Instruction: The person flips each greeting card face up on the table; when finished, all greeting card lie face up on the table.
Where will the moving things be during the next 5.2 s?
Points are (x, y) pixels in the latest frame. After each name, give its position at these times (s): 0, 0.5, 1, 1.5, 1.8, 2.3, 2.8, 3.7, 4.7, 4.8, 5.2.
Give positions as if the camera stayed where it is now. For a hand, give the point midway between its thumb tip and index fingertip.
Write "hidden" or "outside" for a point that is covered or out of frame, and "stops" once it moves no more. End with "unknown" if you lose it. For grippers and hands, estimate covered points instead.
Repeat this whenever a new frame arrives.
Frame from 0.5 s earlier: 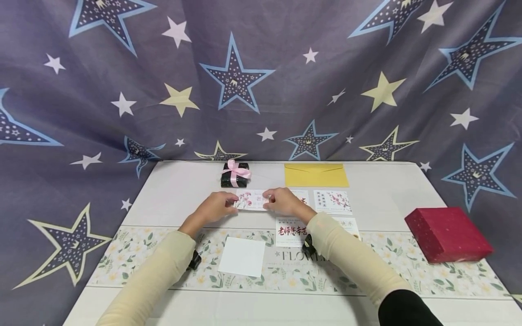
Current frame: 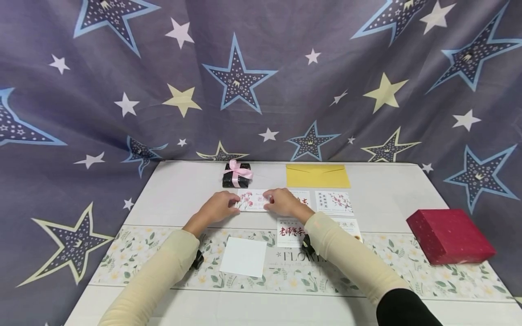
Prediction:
white greeting card with red calligraphy: (243, 256) (243, 256) (243, 256) (243, 256) (243, 256) (243, 256) (243, 256) (244, 256) (248, 228) stops
left hand: (235, 206) (235, 206) (228, 207) (229, 222) (229, 233) (224, 245) (224, 249) (225, 246) (222, 223) (223, 224) (223, 232)
right hand: (258, 201) (258, 201) (261, 201) (262, 220) (260, 235) (258, 249) (260, 252) (258, 248) (265, 229) (263, 225) (262, 218)

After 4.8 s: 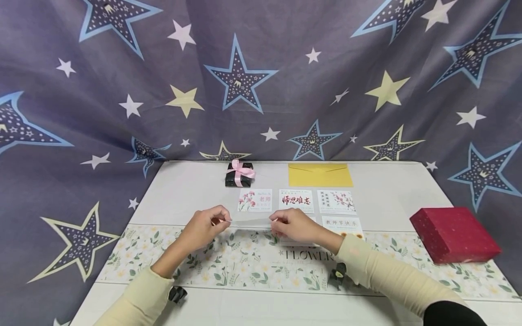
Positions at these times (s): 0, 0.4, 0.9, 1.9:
left hand: (225, 223) (225, 230) (230, 236) (234, 237)

